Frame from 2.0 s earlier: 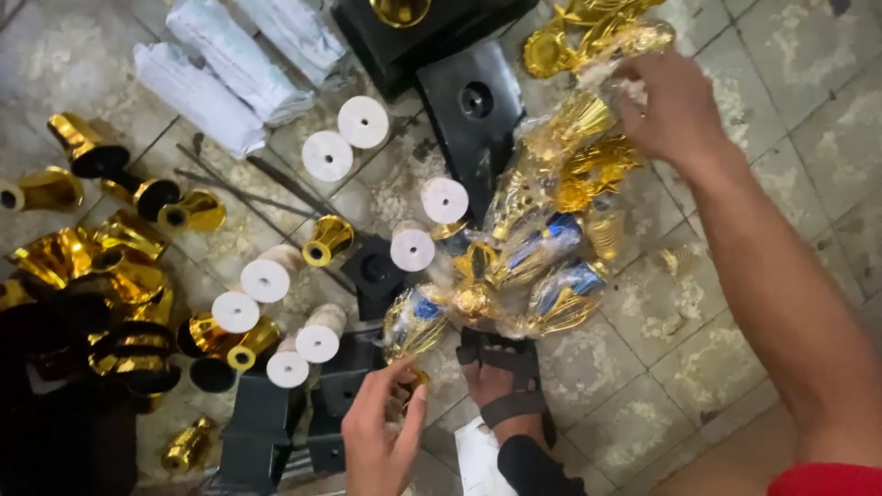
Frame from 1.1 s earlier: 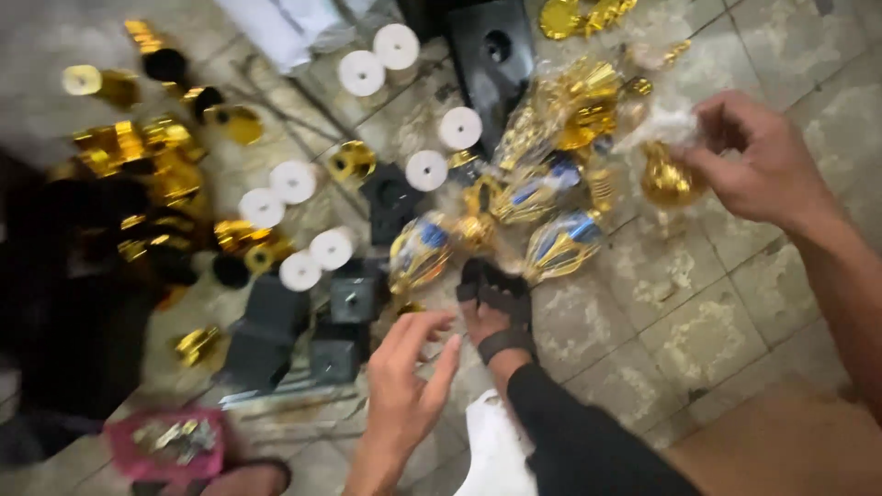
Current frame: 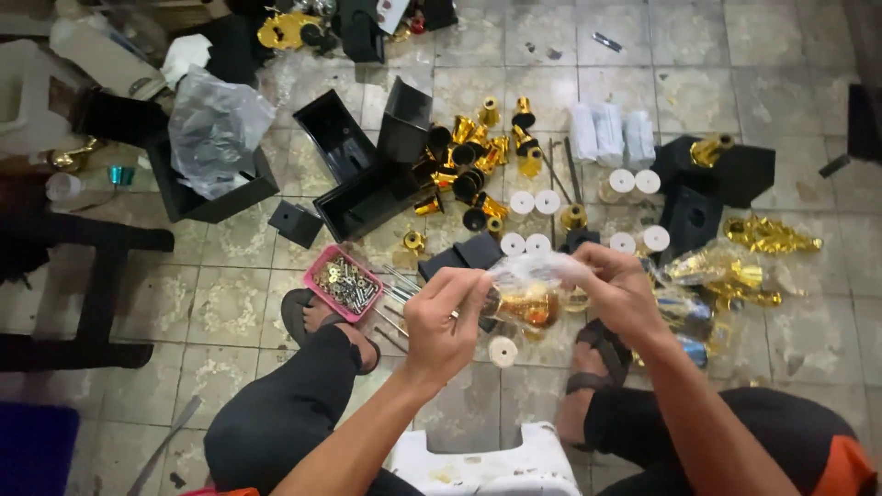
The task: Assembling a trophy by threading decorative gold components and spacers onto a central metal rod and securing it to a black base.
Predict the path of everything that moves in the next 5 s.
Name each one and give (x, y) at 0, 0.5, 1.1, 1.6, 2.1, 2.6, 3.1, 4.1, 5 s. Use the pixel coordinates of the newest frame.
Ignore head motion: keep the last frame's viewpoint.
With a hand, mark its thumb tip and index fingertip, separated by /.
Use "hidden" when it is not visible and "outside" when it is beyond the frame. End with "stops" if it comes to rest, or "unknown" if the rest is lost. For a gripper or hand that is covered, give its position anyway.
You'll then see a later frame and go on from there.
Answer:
gold soccer-ball trophy topper: (529, 306) (546, 284) (523, 298) (493, 294) (508, 304) (504, 292) (505, 296) (509, 265) (442, 263)
clear plastic wrapper: (532, 282) (539, 278) (520, 293) (496, 290) (533, 283) (530, 272) (532, 284) (493, 259) (376, 194)
left hand: (483, 278)/(498, 283) (498, 293)/(506, 294) (506, 277)/(503, 306) (473, 248)/(477, 279) (524, 335)/(512, 275) (510, 302)/(488, 281) (506, 301)/(493, 287) (432, 243)/(437, 251) (499, 282)/(507, 271)
right hand: (559, 264)/(562, 278) (555, 264)/(546, 258) (551, 276)/(539, 260) (507, 331)/(519, 314) (526, 286)/(544, 325) (561, 253)/(549, 282) (568, 293)/(552, 296) (567, 264)/(557, 276) (510, 286)/(487, 304)

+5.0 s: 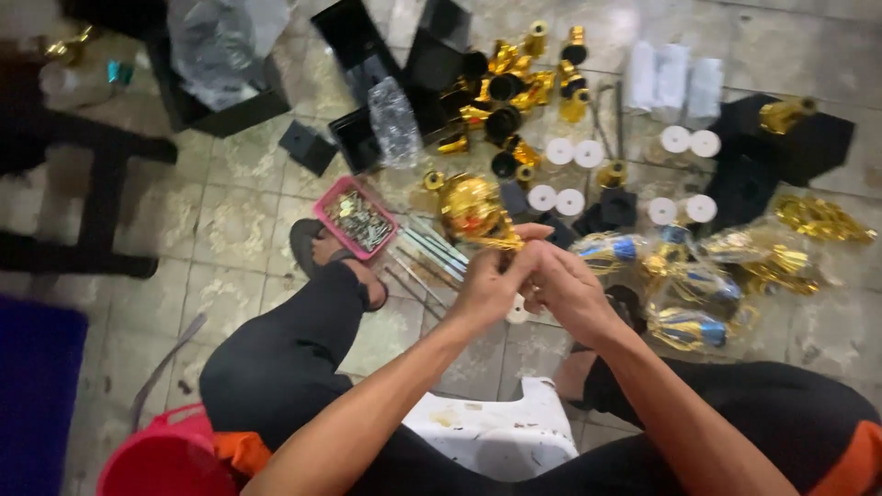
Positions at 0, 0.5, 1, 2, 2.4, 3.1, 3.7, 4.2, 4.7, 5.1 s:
gold soccer-ball trophy topper: (475, 214) (500, 207) (596, 254) (532, 130) (555, 97) (514, 115) (517, 114) (510, 111) (512, 118) (524, 119)
silver coupling nut: hidden hidden hidden (670, 193) (634, 188) hidden hidden (605, 160) (605, 163) (620, 167)
left hand: (540, 244)/(548, 232) (489, 268)/(491, 259) (333, 264)/(312, 275) (603, 174)/(617, 154) (602, 163)/(607, 145) (579, 137)/(569, 152) (580, 136)/(563, 163) (573, 131)/(559, 150) (574, 141)/(560, 157) (585, 148)/(578, 157)
right hand: (546, 248)/(517, 264) (421, 274)/(422, 275) (392, 237)/(388, 234) (670, 204)/(669, 189) (634, 202)/(635, 184) (643, 163)/(630, 135) (619, 170)/(612, 164) (617, 177)/(620, 163) (619, 174)/(619, 159) (658, 151)/(622, 213)

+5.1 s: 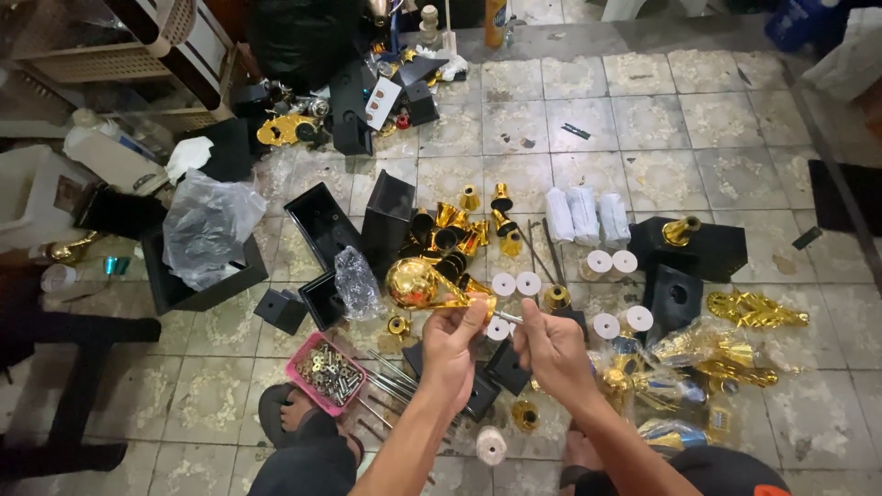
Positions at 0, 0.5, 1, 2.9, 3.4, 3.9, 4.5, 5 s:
gold soccer-ball trophy topper: (427, 287) (428, 286) (427, 287) (345, 309) (326, 273) (342, 279) (347, 270) (334, 270)
silver coupling nut: (507, 317) (506, 313) (507, 312) (407, 351) (403, 291) (413, 297) (421, 298) (421, 304)
long dark metal rod: (532, 259) (532, 259) (532, 259) (552, 229) (535, 264) (496, 343) (499, 342) (507, 348)
left hand: (480, 303)/(478, 309) (482, 300)/(482, 295) (482, 301)/(480, 299) (381, 330)/(394, 334) (372, 276)/(378, 277) (378, 281)/(387, 289) (387, 279)/(397, 280) (387, 287)/(396, 283)
right hand: (525, 306)/(516, 356) (522, 298)/(516, 347) (520, 297)/(518, 346) (550, 258)/(553, 256) (577, 299)/(577, 300) (537, 364)/(538, 356) (540, 360)/(541, 350) (549, 372)/(556, 361)

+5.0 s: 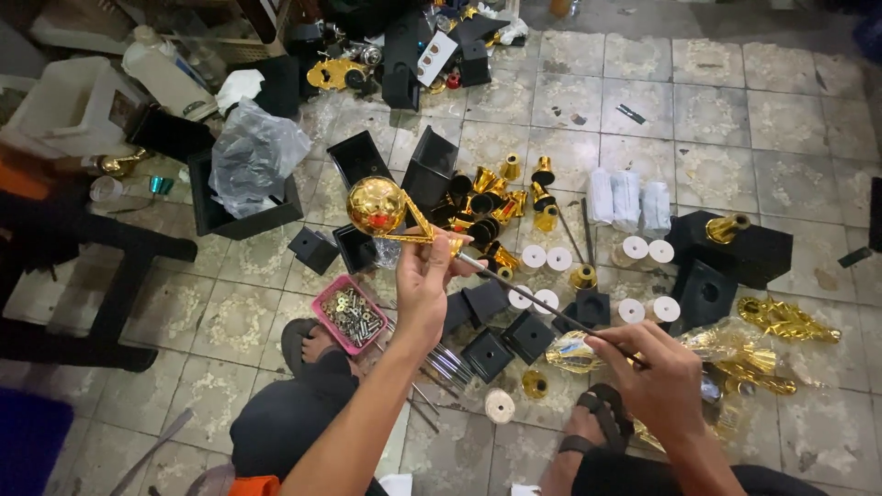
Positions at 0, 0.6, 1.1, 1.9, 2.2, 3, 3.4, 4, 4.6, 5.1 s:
gold soccer-ball trophy topper: (391, 214) (395, 208) (390, 220) (392, 216) (388, 208) (392, 203) (389, 200) (386, 198) (379, 199) (369, 205)
silver coupling nut: (471, 260) (468, 266) (455, 263) (463, 263) (466, 265) (466, 268) (454, 265) hidden hidden hidden
long dark metal rod: (558, 314) (545, 322) (531, 318) (547, 314) (547, 316) (537, 327) (523, 323) (521, 327) (527, 314) (518, 312)
left hand: (441, 239)/(448, 236) (443, 241)/(446, 235) (426, 236)/(431, 237) (431, 235)/(440, 237) (439, 236)/(451, 238) (443, 240)/(448, 236) (428, 233)/(436, 240) (428, 233)/(437, 235) (426, 231)/(432, 231) (416, 232)/(426, 236)
right hand: (587, 348)/(596, 338) (583, 356)/(580, 354) (555, 354)/(565, 352) (576, 342)/(583, 339) (575, 345)/(582, 341) (573, 361)/(565, 371) (546, 358)/(551, 353) (545, 356)/(538, 370) (547, 339)/(544, 334) (534, 341)/(544, 335)

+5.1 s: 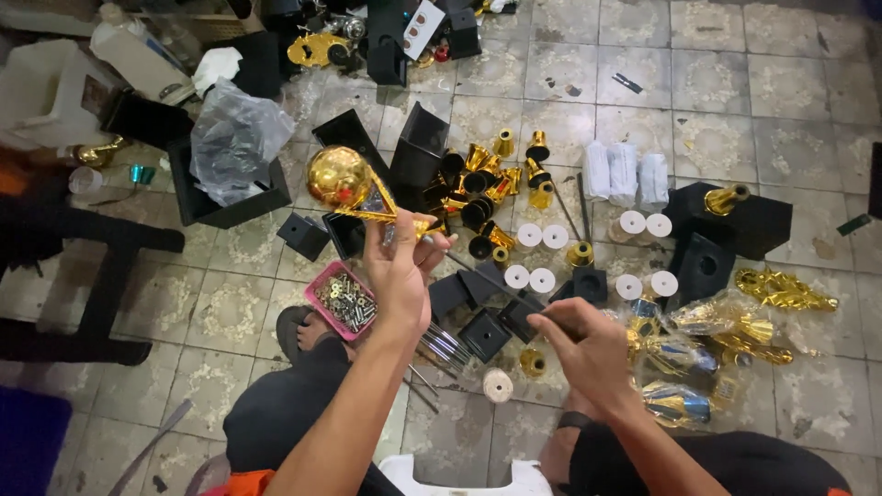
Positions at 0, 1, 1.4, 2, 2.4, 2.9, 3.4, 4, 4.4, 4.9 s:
gold soccer-ball trophy topper: (353, 187) (258, 206) (219, 257) (202, 296) (198, 222) (239, 216) (274, 202) (497, 245) (531, 213) (342, 188)
silver coupling nut: hidden hidden hidden (308, 341) (310, 254) (341, 231) (375, 227) hidden hidden hidden
long dark metal rod: (513, 295) (430, 314) (408, 334) (385, 355) (410, 271) (482, 249) (505, 257) (523, 326) (540, 391) (436, 341)
gold ribbed trophy column piece: hidden (415, 262) (415, 262) (418, 258) (495, 239) (652, 289) (648, 298) (559, 322) (540, 307) (400, 286)
left hand: (404, 215)/(415, 219) (314, 235)/(321, 231) (279, 277)/(286, 276) (272, 321)/(284, 320) (265, 233)/(277, 237) (288, 216)/(307, 218) (323, 207)/(337, 211) (539, 285)/(543, 282) (565, 366)/(538, 269) (434, 294)/(409, 251)
right hand: (530, 323)/(541, 317) (464, 322)/(469, 359) (447, 289)/(458, 280) (413, 275)/(426, 258) (491, 264)/(497, 213) (627, 311)/(658, 271) (624, 317)/(647, 275) (533, 343)/(543, 298) (520, 324)/(519, 288) (518, 345)/(517, 327)

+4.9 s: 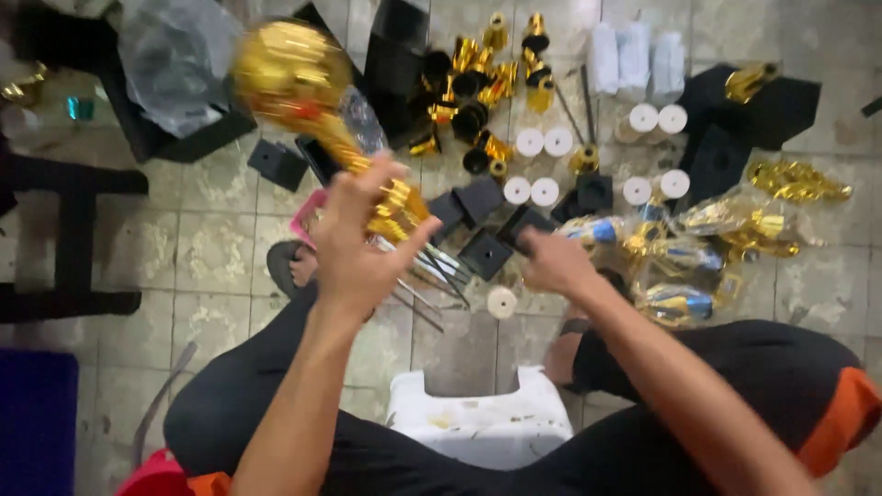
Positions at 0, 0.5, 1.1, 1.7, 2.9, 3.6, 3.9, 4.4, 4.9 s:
gold soccer-ball trophy topper: (306, 94) (327, 139) (257, 68) (106, 63) (266, 66) (406, 164) (396, 206) (358, 247) (330, 251)
long dark metal rod: (444, 273) (461, 246) (460, 188) (450, 180) (493, 217) (597, 303) (620, 278) (567, 257) (535, 256)
gold ribbed trophy column piece: (397, 214) (421, 203) (408, 152) (287, 125) (400, 153) (466, 204) (448, 220) (407, 243) (390, 248)
cream marble vase-shaped spacer: hidden (499, 301) (520, 280) (630, 232) (567, 268) (547, 263) (528, 250) (484, 250) (464, 253)
small gold cone spacer: (536, 274) (536, 274) (536, 274) (536, 274) hidden hidden hidden hidden (567, 273)
left hand: (436, 219)/(402, 169) (461, 222)/(423, 181) (434, 158)/(379, 113) (334, 107)/(241, 85) (447, 164)/(378, 120) (504, 213)/(457, 184) (477, 210)/(445, 209) (428, 235)/(406, 240) (409, 241)/(382, 241)
right hand: (526, 265)/(523, 246) (491, 318)/(498, 285) (504, 288)/(512, 274) (595, 250)/(608, 211) (544, 299)/(546, 265) (565, 276)/(530, 208) (569, 221)/(518, 214) (537, 265)/(555, 260) (574, 270)/(567, 276)

